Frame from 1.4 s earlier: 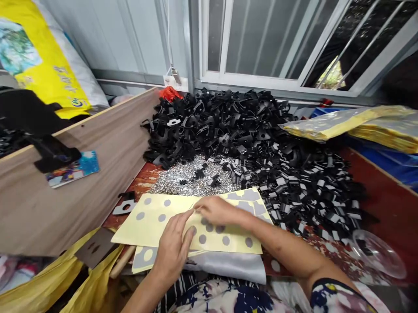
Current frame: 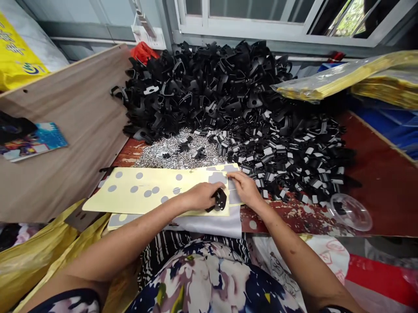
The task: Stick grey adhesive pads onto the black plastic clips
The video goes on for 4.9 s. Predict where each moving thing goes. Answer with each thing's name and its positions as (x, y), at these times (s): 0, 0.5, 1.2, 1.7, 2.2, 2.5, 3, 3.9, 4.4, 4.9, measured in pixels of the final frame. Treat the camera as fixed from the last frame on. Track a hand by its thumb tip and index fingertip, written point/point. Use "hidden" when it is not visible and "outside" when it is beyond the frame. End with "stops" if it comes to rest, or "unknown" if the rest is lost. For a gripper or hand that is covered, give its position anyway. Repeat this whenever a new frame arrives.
black plastic clip: (219, 199) (222, 201) (195, 183) (197, 184) (198, 185) (197, 184) (197, 183) (193, 183) (174, 184) (183, 188)
grey adhesive pad: (218, 177) (218, 177) (208, 194) (201, 193) (202, 193) (202, 192) (202, 192) (199, 193) (188, 190) (186, 189)
left hand: (213, 198)/(224, 191) (217, 203)/(227, 197) (190, 175)/(196, 169) (189, 173)/(201, 170) (193, 178)/(202, 170) (191, 176)/(201, 171) (191, 175)/(201, 170) (203, 186)/(194, 174) (185, 178)/(175, 174) (193, 186)/(179, 178)
right hand: (235, 179)/(226, 176) (225, 180)/(217, 176) (217, 186)/(217, 177) (210, 186)/(211, 177) (211, 186)/(213, 178) (210, 185)/(213, 178) (210, 185)/(213, 177) (205, 188)/(198, 181) (206, 185)/(200, 180) (194, 187)/(194, 191)

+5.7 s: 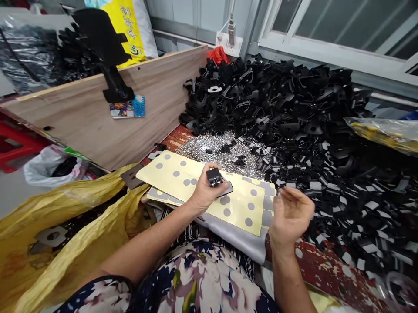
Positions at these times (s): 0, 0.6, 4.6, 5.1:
yellow backing sheet with grey dots: (197, 185) (201, 189) (285, 283) (301, 293)
black plastic clip: (217, 181) (12, 209) hidden hidden
left hand: (232, 185)/(219, 173) (51, 208)/(40, 177) outside (286, 256)/(280, 246)
right hand: (268, 194)/(277, 188) (210, 212)/(210, 196) (277, 287)/(281, 283) outside

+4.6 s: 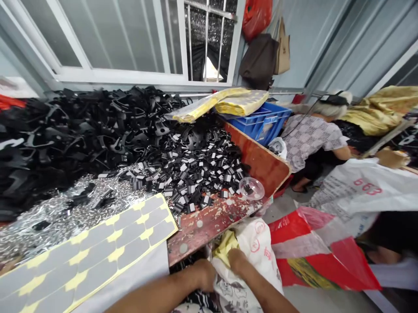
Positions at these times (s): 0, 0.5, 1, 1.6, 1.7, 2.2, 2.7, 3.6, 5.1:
black plastic clip: hidden hidden hidden (99, 259) (82, 262) (130, 223) (114, 240) (116, 238) hidden
left hand: (227, 303)/(226, 288) (151, 254)/(160, 245) (127, 267)/(136, 260) (102, 258)/(104, 231) (85, 263)/(81, 242) (133, 222)/(135, 206) (102, 230)/(123, 221) (109, 249)/(121, 222) (50, 246)/(56, 233)
right hand: (221, 259)/(224, 252) (249, 179)/(248, 177) (228, 142)/(230, 142) (107, 244)/(95, 237) (124, 239)/(111, 232) (136, 265)/(123, 276) (140, 236)/(140, 232) (135, 236)/(133, 233) (202, 142)/(200, 140)

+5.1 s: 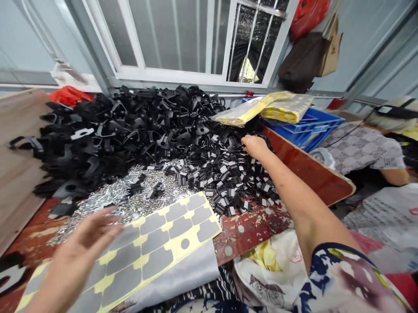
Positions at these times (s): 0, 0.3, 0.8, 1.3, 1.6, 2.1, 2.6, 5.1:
black plastic clip: hidden (209, 171) (159, 220) (161, 219) (161, 219) (158, 222) (160, 235) hidden
grey adhesive pad: (157, 263) (157, 263) (157, 263) (157, 263) (157, 263) (161, 258) (170, 245) hidden
left hand: (133, 233)/(130, 219) (175, 221)/(179, 209) (162, 224)/(160, 207) (165, 222)/(162, 206) (165, 222)/(162, 207) (163, 224)/(159, 206) (148, 224)/(165, 216) (139, 232)/(137, 227)
right hand: (244, 145)/(241, 143) (213, 175)/(210, 176) (174, 263)/(161, 262) (179, 270)/(173, 275) (177, 245)/(172, 246) (176, 255)/(172, 254) (181, 233)/(186, 225) (261, 142)/(260, 139)

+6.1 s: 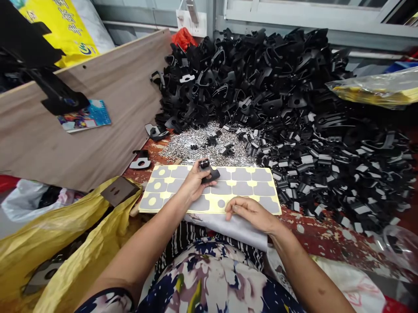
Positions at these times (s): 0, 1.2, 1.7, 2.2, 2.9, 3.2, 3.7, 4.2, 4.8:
black plastic clip: (209, 172) (231, 187) (230, 187) (230, 187) (204, 177) (212, 186) hidden hidden hidden
grey adhesive pad: (221, 188) (234, 196) (233, 195) (229, 199) (214, 181) (221, 194) hidden hidden hidden
black plastic clip: hidden hidden hidden hidden hidden hidden hidden (338, 134) (247, 170)
left hand: (213, 173)/(207, 160) (226, 175)/(234, 174) (224, 174)/(233, 174) (234, 191)/(230, 174) (217, 176)/(203, 168) (224, 187)/(211, 170) unknown
right hand: (233, 202)/(227, 206) (243, 192)/(247, 189) (242, 191)/(245, 189) (240, 194)/(239, 189) (236, 194)/(247, 176) (235, 193)/(227, 191) (293, 154)/(287, 149) (324, 135)/(322, 131) (253, 198)/(251, 187)

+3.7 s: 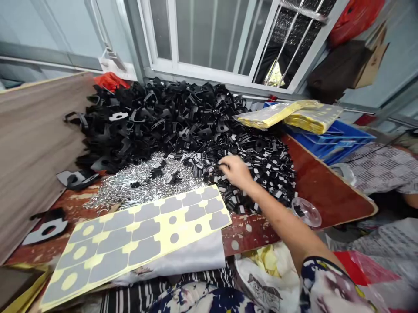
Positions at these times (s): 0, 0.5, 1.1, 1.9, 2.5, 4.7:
black plastic clip: hidden (243, 149) (193, 192) (190, 190) (189, 208) hidden
grey adhesive pad: (195, 213) (195, 213) (195, 213) (193, 227) (194, 218) hidden
right hand: (223, 168)/(218, 166) (236, 151)/(236, 148) (204, 217)/(201, 207) (207, 234)/(203, 230) (204, 211)/(204, 213) (210, 148)/(206, 143)

